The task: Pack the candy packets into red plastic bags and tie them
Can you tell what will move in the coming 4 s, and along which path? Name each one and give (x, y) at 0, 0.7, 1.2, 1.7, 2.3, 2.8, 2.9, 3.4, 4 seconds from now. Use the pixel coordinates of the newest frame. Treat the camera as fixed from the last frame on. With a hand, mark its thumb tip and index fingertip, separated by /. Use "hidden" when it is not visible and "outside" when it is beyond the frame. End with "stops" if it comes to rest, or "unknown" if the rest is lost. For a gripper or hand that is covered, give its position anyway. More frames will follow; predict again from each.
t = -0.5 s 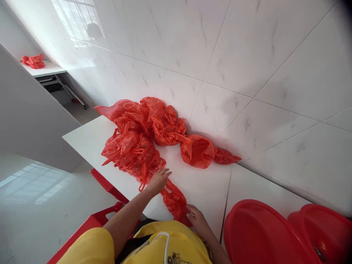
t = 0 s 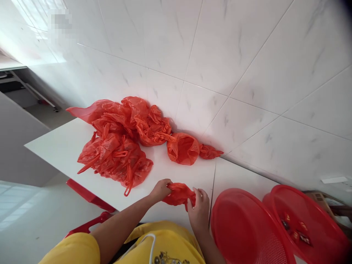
red plastic bag: (179, 195) (177, 200) (170, 190) (168, 189) (179, 195) (183, 190) (182, 190) (187, 192) (185, 196)
left hand: (169, 191)/(172, 190) (180, 188)/(177, 188) (166, 181)/(166, 180) (168, 174)/(169, 179) (177, 182)/(178, 183) (181, 184)/(182, 186) (181, 185)/(182, 189) (179, 195)/(177, 190) (162, 183)/(165, 180)
right hand: (192, 198)/(192, 190) (183, 202)/(182, 206) (213, 188)/(210, 191) (177, 208)/(176, 206) (185, 197)/(182, 192) (185, 194)/(181, 193) (184, 194)/(181, 191) (194, 196)/(194, 193) (199, 217)/(192, 200)

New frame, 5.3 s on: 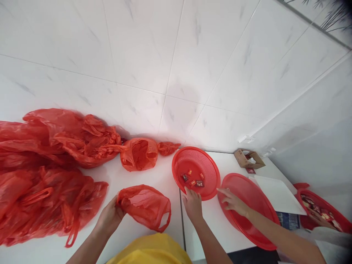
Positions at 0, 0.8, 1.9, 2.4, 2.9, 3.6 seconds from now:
red plastic bag: (146, 207) (142, 200) (143, 204) stops
red plastic basket: (196, 173) (197, 209) stops
dark candy packet: (185, 177) (185, 177) (186, 200) (133, 202) stops
orange candy packet: (201, 176) (203, 203) (187, 192) (183, 185) (142, 193) (142, 193)
dark candy packet: (200, 183) (200, 183) (200, 183) (200, 183) (183, 206) (190, 202)
left hand: (123, 195)/(127, 192) (120, 193)/(122, 189) (120, 198)/(122, 195) stops
right hand: (185, 194)/(184, 187) (194, 218)/(200, 200) (183, 193)/(183, 189) (180, 185)/(179, 182) (182, 208)/(182, 198) (189, 205)/(186, 202)

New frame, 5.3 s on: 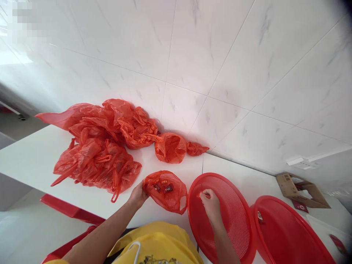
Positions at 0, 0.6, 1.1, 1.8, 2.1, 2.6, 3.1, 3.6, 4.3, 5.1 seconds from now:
red plastic bag: (166, 191) (165, 190) (164, 192) (162, 184) (165, 189) (169, 188) (165, 184) (168, 192) (181, 193) (180, 203)
left hand: (148, 180)/(151, 179) (147, 179)/(150, 178) (144, 181)/(145, 181) (142, 165)/(140, 167) (143, 163)/(140, 166) (151, 173)/(149, 173) (146, 180)/(147, 171) (158, 183)/(160, 170) (173, 180)/(176, 184) (184, 196)/(184, 186)
right hand: (200, 192)/(200, 194) (176, 220)/(174, 208) unknown

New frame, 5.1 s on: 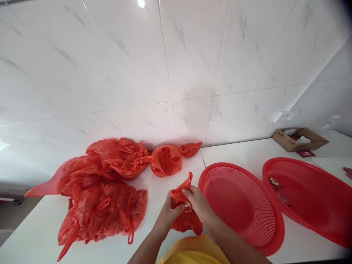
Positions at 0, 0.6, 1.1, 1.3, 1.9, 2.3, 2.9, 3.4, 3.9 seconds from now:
red plastic bag: (186, 213) (181, 213) (182, 212) (179, 212) (167, 201) (165, 215) (131, 207) (81, 216) (73, 225)
left hand: (186, 203)/(185, 193) (173, 192)/(178, 190) (176, 196)/(170, 200) (171, 196)/(169, 199) (138, 204)/(138, 209) (156, 214)/(153, 200) (118, 216)/(128, 199) (87, 210)/(76, 198) (99, 208)/(96, 205)
right hand: (181, 189)/(180, 194) (180, 197)/(179, 197) (184, 197)/(180, 196) (186, 195)/(182, 190) (197, 190)/(195, 191) (189, 233)/(185, 223) (188, 241)/(184, 235) (187, 237)/(185, 233) (186, 234)/(186, 232)

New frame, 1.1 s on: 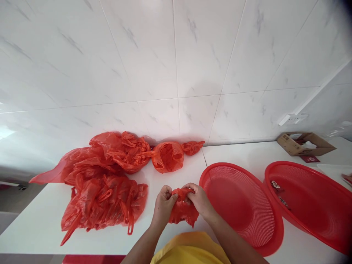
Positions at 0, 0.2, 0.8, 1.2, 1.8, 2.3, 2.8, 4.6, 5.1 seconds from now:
red plastic bag: (183, 208) (180, 208) (168, 197) (165, 210) (132, 200) (83, 205) (75, 213) hidden hidden
left hand: (178, 192)/(172, 196) (173, 192)/(170, 195) (139, 198)/(139, 202) (156, 208)/(154, 194) (120, 207)/(129, 192) (89, 200)/(78, 187) (101, 198)/(97, 196) unknown
right hand: (185, 194)/(182, 192) (188, 191)/(184, 186) (199, 187)/(196, 188) (188, 228)/(184, 218) (187, 236)/(183, 230) (186, 232)/(184, 228) (185, 229)/(184, 228) unknown

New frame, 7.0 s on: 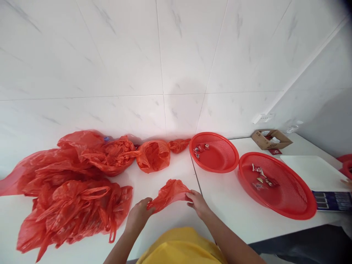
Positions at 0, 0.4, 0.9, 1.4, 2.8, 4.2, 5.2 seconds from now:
red plastic bag: (171, 194) (174, 197) (178, 199) (177, 209) (157, 188) (162, 189) (163, 190)
red plastic basket: (214, 153) (214, 153) (214, 153) (214, 153) (216, 183) (221, 207) (221, 207)
red and white candy packet: (207, 146) (207, 146) (207, 146) (207, 146) (207, 146) (200, 189) hidden
left hand: (151, 207)/(153, 200) (150, 195)/(149, 198) (182, 212)/(175, 212) (158, 192)/(151, 198) (139, 183)/(138, 188) (146, 191)/(144, 192) (148, 193)/(150, 198)
right hand: (185, 193)/(187, 195) (200, 192)/(200, 193) (172, 193)/(171, 197) unknown

